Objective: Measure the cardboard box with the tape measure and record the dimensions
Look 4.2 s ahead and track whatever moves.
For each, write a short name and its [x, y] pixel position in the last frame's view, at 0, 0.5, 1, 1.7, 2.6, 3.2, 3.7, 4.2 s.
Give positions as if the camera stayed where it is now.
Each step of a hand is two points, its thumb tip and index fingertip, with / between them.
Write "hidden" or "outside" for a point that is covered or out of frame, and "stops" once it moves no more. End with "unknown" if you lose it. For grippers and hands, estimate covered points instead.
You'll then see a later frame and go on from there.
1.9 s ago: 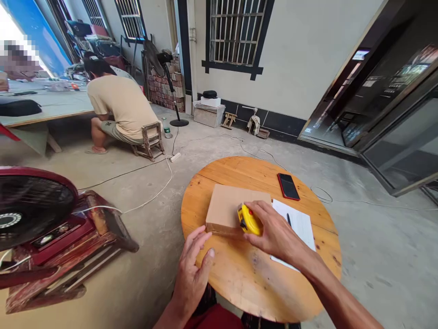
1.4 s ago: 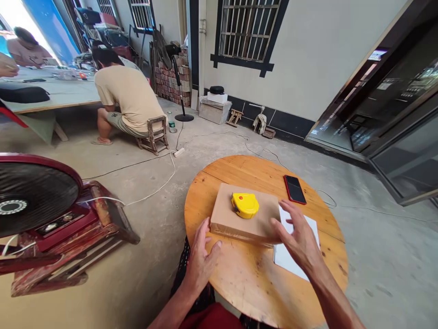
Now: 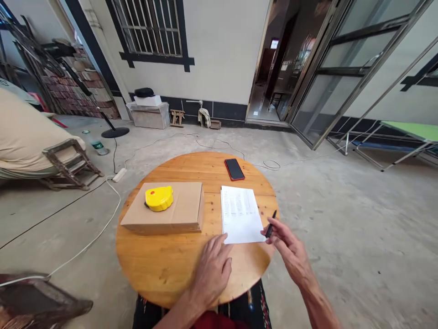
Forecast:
black pen: [271, 225] [304, 256] [272, 233] [253, 227] stops
left hand: [225, 260]/[234, 248] [233, 261]/[236, 243] [230, 253]/[236, 246] [236, 245]/[240, 237] stops
right hand: [273, 235]/[268, 223] [300, 250]/[297, 250] [257, 224]/[255, 227] [242, 222]/[240, 227] stops

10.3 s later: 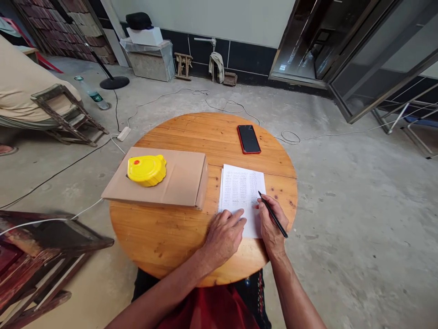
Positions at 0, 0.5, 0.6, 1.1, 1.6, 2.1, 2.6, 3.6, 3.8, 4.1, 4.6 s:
black pen: [273, 215] [255, 207] [255, 207] [255, 207] [255, 207] [255, 207] [255, 207] [246, 207] [244, 207] [239, 217] [239, 216]
left hand: [241, 228]/[247, 222] [238, 228]/[245, 226] [238, 228]/[244, 226] [224, 238]/[230, 230] [220, 242]/[225, 230] [218, 244]/[221, 226] [223, 246]/[224, 229] [219, 245]/[222, 229] [220, 243]/[223, 221] [222, 239]/[223, 217] [221, 240]/[219, 222]
right hand: [262, 204]/[262, 197] [264, 204]/[250, 193] [266, 207]/[252, 194] [266, 224]/[260, 212] [268, 224]/[259, 213] [264, 225]/[255, 214] [263, 228]/[254, 217] [247, 224]/[249, 222] [248, 224]/[247, 221] [248, 221]/[247, 224] [245, 222]/[243, 216]

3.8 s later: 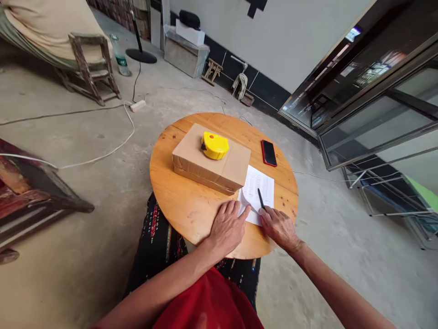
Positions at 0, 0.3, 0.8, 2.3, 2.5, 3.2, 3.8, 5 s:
yellow tape measure: [215, 145] [215, 145] [215, 145] [215, 145] [215, 145] [215, 145] [215, 145] [274, 193]
brown cardboard box: [211, 160] [211, 160] [211, 160] [211, 160] [211, 160] [211, 160] [217, 172] [213, 177]
black pen: [262, 202] [257, 209] [257, 208] [267, 192] [261, 193] [265, 196] stops
left hand: [244, 223]/[250, 206] [245, 221]/[250, 203] [245, 221]/[246, 207] [238, 218]/[242, 214] [238, 219]/[243, 214] [229, 219]/[238, 214] [180, 175]/[181, 164] [174, 194]/[168, 177]
right hand: [264, 216]/[262, 214] [265, 213]/[262, 216] [262, 213]/[260, 209] [265, 198]/[264, 197] [260, 199]/[258, 197] [267, 197]/[263, 195] [250, 192]/[248, 180] [286, 193]/[277, 182]

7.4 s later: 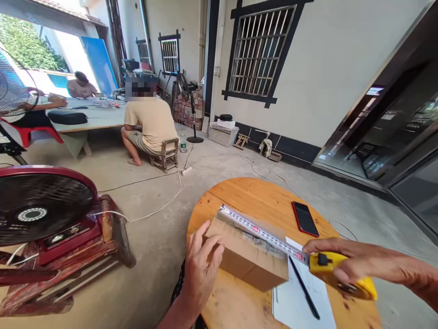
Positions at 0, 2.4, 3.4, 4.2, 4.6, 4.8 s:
yellow tape measure: [340, 274] hidden outside [303, 273] [303, 262] [305, 274]
brown cardboard box: [248, 249] [248, 238] [249, 239] [248, 237] [242, 256] [243, 252]
left hand: [217, 245]/[222, 240] [223, 244]/[225, 239] [223, 241]/[225, 236] [218, 238]/[215, 229] [214, 229]/[209, 220] [213, 239]/[205, 219]

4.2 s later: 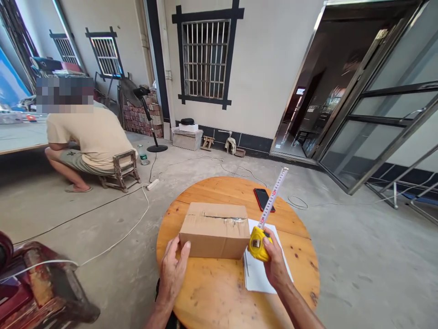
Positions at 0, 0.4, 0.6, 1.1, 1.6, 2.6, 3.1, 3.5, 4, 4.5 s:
yellow tape measure: [259, 244] [257, 236] [260, 244] [233, 328] outside outside [221, 302] [222, 275] [222, 250] [216, 229]
brown cardboard box: [215, 231] [210, 249] [211, 246] [213, 242] stops
left hand: [187, 242]/[184, 235] [180, 235]/[176, 228] [180, 244]/[172, 229] [188, 264]/[180, 243] [189, 262]/[182, 243] [190, 262]/[182, 242] [178, 260]/[160, 238] [178, 253]/[179, 244] [184, 272]/[188, 259] [184, 264]/[175, 247]
right hand: [264, 237]/[261, 229] [259, 223]/[256, 225] [259, 227]/[256, 229] [236, 307]/[225, 316] [230, 309]/[217, 317] [221, 309]/[208, 311] unknown

